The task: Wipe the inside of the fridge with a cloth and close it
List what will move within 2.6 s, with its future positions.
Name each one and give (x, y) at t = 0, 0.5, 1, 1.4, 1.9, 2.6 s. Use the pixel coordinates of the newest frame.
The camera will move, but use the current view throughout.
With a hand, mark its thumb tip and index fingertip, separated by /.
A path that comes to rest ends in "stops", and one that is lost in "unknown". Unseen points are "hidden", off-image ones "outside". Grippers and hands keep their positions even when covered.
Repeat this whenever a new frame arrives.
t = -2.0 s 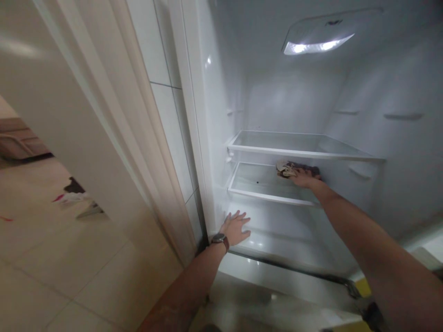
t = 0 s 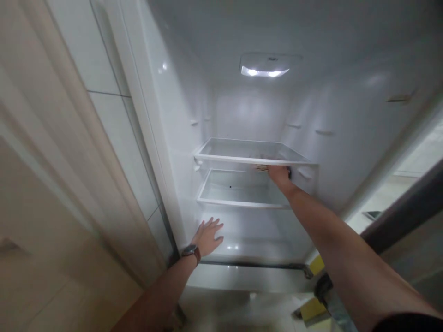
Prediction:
brown and cream patterned cloth: (271, 165) (214, 175) (259, 177) (259, 182) (248, 199) (247, 195)
right hand: (269, 167)/(267, 164) (222, 176)/(219, 172) (257, 184)/(258, 175) (261, 188)/(258, 182) (252, 211)/(248, 199) (256, 205)/(247, 196)

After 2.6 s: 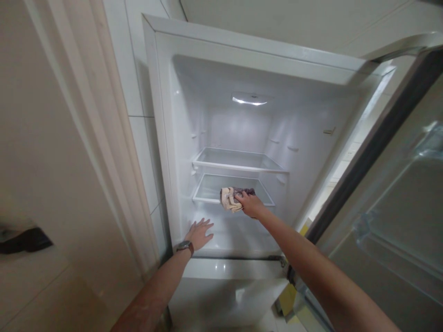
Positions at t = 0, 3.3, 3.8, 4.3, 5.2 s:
brown and cream patterned cloth: (235, 197) (233, 159) (248, 166) (215, 162) (224, 149)
right hand: (242, 206)/(235, 198) (237, 156)/(235, 152) (254, 165)/(251, 163) (216, 160)/(213, 157) (227, 161)/(223, 151)

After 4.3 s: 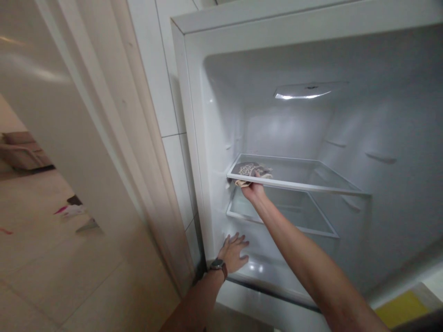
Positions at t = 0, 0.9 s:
brown and cream patterned cloth: (253, 173) (265, 160)
right hand: (253, 170)/(250, 167) (269, 176)/(263, 162)

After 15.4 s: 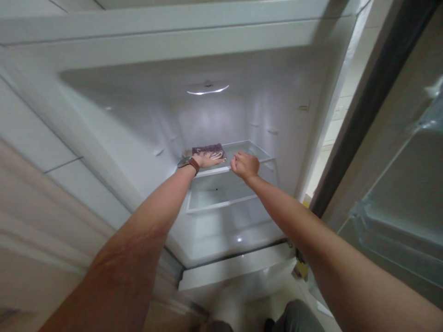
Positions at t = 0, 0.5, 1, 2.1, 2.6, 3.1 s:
brown and cream patterned cloth: hidden hidden (205, 150) (213, 157) (215, 150) (216, 155)
right hand: (234, 159)/(234, 162) (232, 158)/(236, 161) (235, 154)/(238, 158) (231, 150)/(234, 148) stops

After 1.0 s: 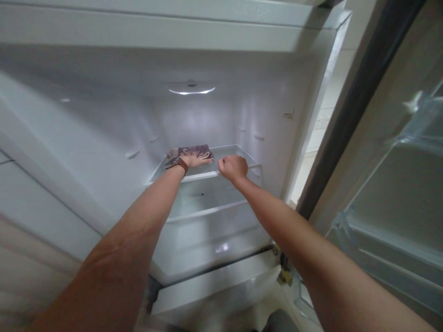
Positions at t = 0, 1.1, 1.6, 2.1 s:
brown and cream patterned cloth: (190, 154) (198, 161) (201, 154) (201, 160)
left hand: (212, 160)/(199, 151) (217, 166)/(208, 158) (226, 161)/(224, 152) (225, 167)/(220, 157)
right hand: (222, 159)/(225, 163) (218, 155)/(222, 152) stops

